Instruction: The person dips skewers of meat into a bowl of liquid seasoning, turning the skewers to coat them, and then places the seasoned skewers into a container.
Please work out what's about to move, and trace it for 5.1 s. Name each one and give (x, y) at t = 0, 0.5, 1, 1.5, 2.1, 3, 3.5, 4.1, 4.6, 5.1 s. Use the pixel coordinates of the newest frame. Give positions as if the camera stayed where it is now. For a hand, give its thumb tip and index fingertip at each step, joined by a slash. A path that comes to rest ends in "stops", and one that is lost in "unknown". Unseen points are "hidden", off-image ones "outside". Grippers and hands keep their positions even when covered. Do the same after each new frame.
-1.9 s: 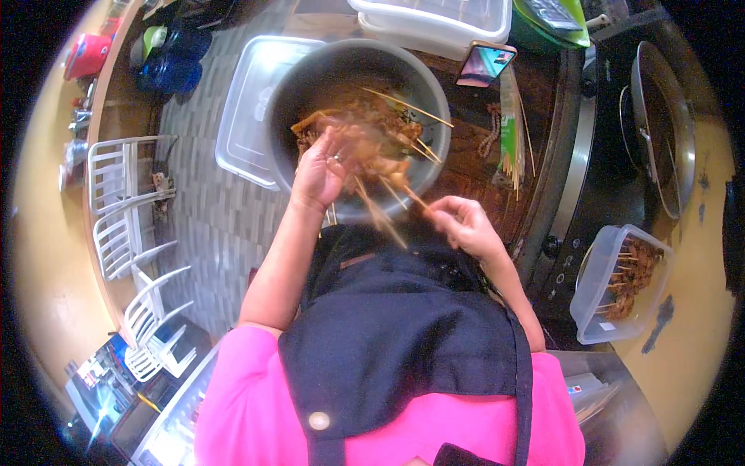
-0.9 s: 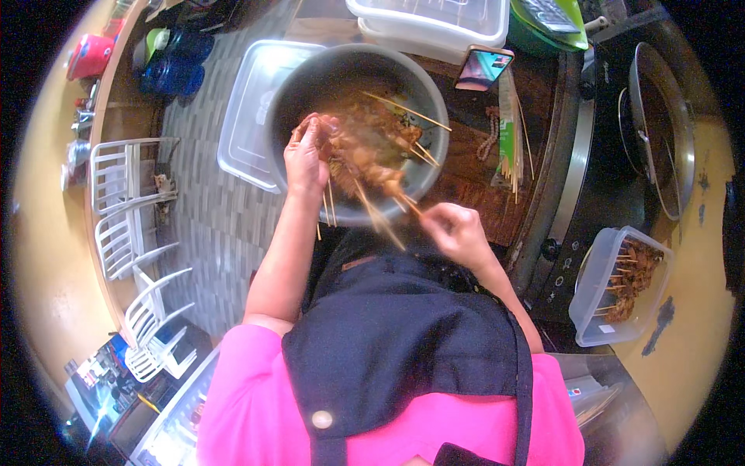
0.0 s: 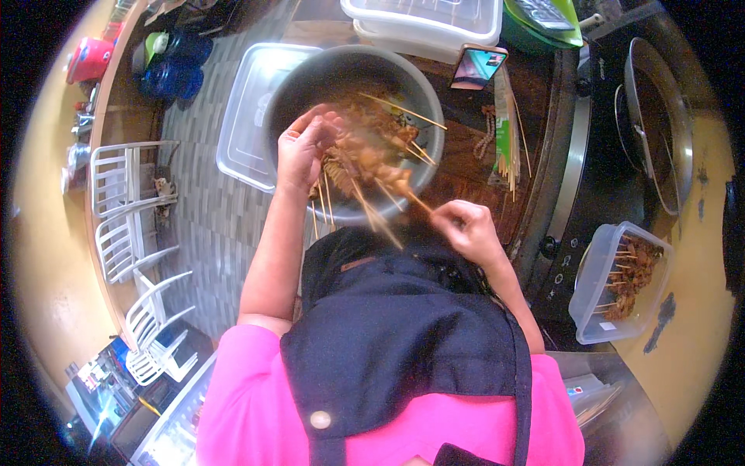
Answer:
left hand: (323, 118)/(326, 109) (317, 116)/(317, 110) (314, 113)/(322, 110) (313, 113)/(317, 109) (338, 119)/(345, 115) (333, 111)/(338, 109) (322, 119)/(325, 114) (315, 115)/(331, 109) (339, 124)/(341, 118) (354, 141)/(368, 139)
right hand: (437, 219)/(438, 216) (433, 221)/(434, 217) (434, 219)/(436, 214) (435, 220)/(436, 217) (435, 216)/(437, 213) (438, 206)/(439, 203) (443, 208)/(442, 207) (435, 217)/(434, 212) (437, 212)/(440, 211) (425, 208)/(427, 207)

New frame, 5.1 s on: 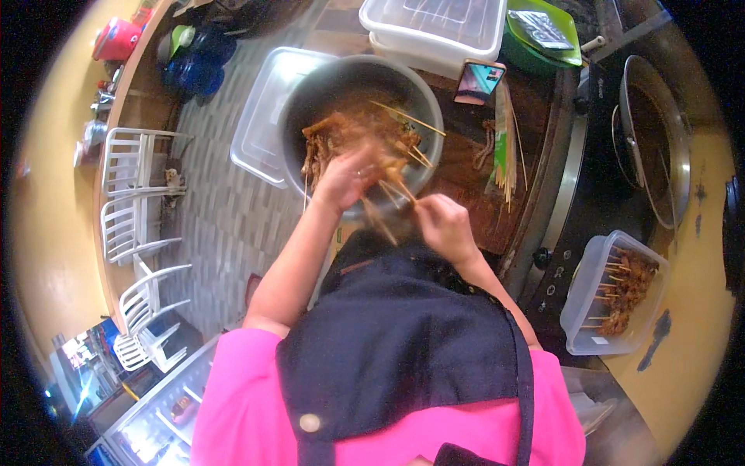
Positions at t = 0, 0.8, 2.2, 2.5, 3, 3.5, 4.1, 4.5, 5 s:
left hand: (361, 143)/(374, 143) (378, 150)/(384, 151) (348, 125)/(359, 123) (364, 127)/(370, 125) (342, 113)/(356, 113) (355, 120)/(367, 120) (326, 109)/(338, 105) (315, 112)/(327, 107) (319, 110)/(338, 109)

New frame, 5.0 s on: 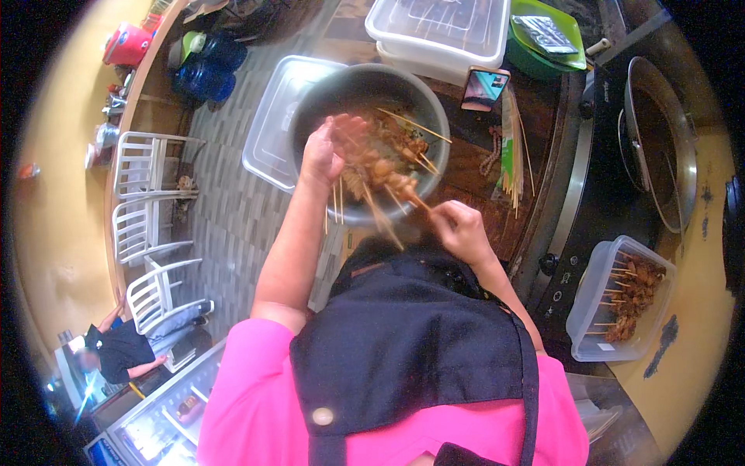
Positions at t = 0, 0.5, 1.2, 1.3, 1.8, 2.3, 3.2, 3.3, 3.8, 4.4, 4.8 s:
bamboo skewer of marinated meat: hidden hidden hidden hidden hidden hidden (406, 149) (406, 149) (406, 145) (393, 173) (394, 177)
left hand: (328, 117)/(346, 116) (328, 113)/(337, 107) (329, 116)/(340, 112) (330, 117)/(341, 113) (353, 120)/(364, 118) (354, 115)/(372, 118) (328, 132)/(329, 131) (327, 133)/(328, 131) (328, 132)/(330, 128) (363, 138)/(350, 115) (358, 134)/(345, 113)
right hand: (436, 215)/(438, 213) (434, 215)/(436, 214) (435, 217)/(436, 215) (435, 217)/(437, 215) (432, 213)/(434, 211) (424, 213)/(423, 209) (425, 208)/(428, 204) (425, 201)/(429, 200) (431, 165)/(431, 162) (421, 196)/(424, 193) (428, 206)/(430, 204)

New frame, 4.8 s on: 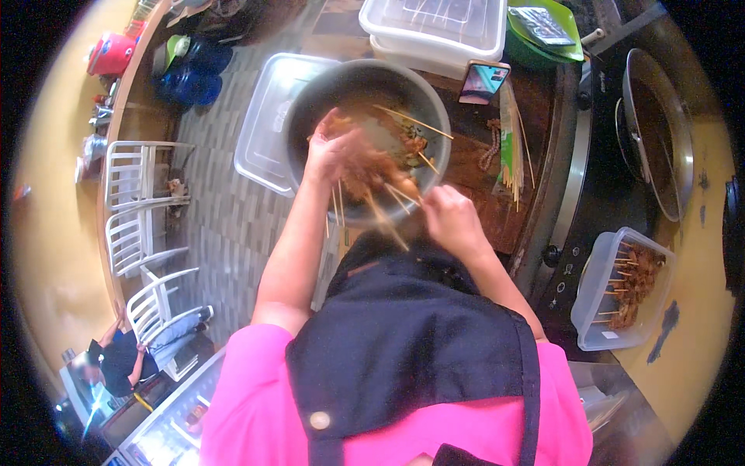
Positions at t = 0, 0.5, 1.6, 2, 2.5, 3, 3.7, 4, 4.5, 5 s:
bamboo skewer of marinated meat: (412, 146) (410, 147) (395, 178) (404, 179) (404, 182) (408, 179) (410, 176) (412, 176) (419, 168) (427, 167)
left hand: (354, 133)/(338, 112) (343, 130)/(345, 123) (341, 128)/(347, 121) (354, 129)/(359, 115) (357, 123)/(356, 113) (365, 124)/(368, 117) (365, 128)/(372, 121) (375, 130)/(382, 125) (368, 120)/(376, 118) (343, 127)/(343, 121)
right hand: (430, 204)/(431, 202) (432, 174)/(433, 171) (442, 222)/(443, 216) (444, 223)/(445, 218) (449, 234)/(451, 226) (449, 232)/(451, 224) (447, 225)/(448, 217) (446, 223)/(447, 215) (448, 215)/(451, 209) (458, 217)/(460, 213)

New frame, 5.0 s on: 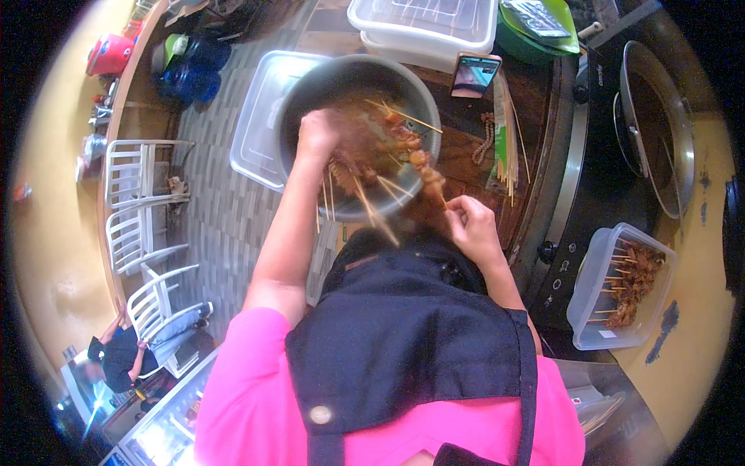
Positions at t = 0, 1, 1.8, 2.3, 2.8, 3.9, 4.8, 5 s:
bamboo skewer of marinated meat: (419, 161) (414, 159) (369, 140) (377, 140) (376, 155) (388, 166) stops
left hand: (337, 121)/(337, 116) (350, 124)/(362, 109) (316, 122)/(331, 105) (342, 119)/(328, 81) (371, 141)/(360, 113) (342, 128)/(340, 116) (318, 129)/(328, 123) (320, 125)/(326, 119)
right hand: (451, 211)/(453, 207) (448, 204)/(450, 200) (395, 160)/(395, 153) (412, 171)/(415, 168) (414, 188)/(414, 183) (444, 198)/(443, 194) (434, 188)/(435, 185) (434, 200)/(435, 197)

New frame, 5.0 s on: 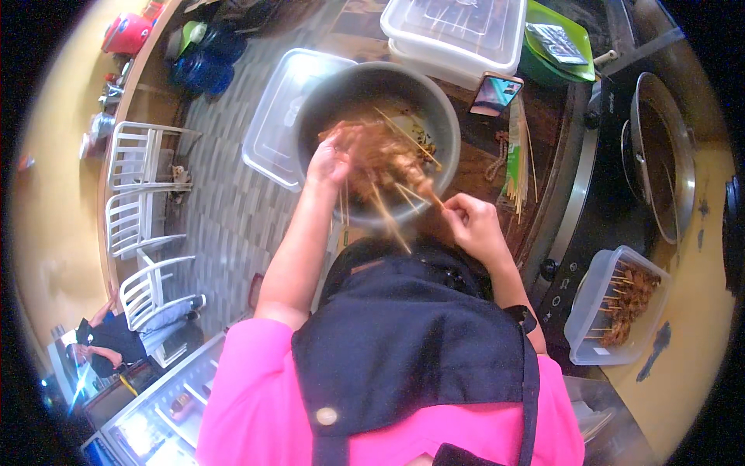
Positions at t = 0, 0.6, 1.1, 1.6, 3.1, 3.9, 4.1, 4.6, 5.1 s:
left hand: (339, 128)/(345, 122) (355, 121)/(358, 115) (366, 121)/(372, 114) (357, 114)/(362, 106) (372, 121)/(383, 115) (350, 116)/(350, 103) (356, 113)/(357, 100) stops
right hand: (449, 212)/(450, 209) (453, 227)/(456, 224) (451, 225)/(452, 220) (446, 226)/(448, 222) (459, 221)/(459, 216) (460, 226)/(461, 220) stops

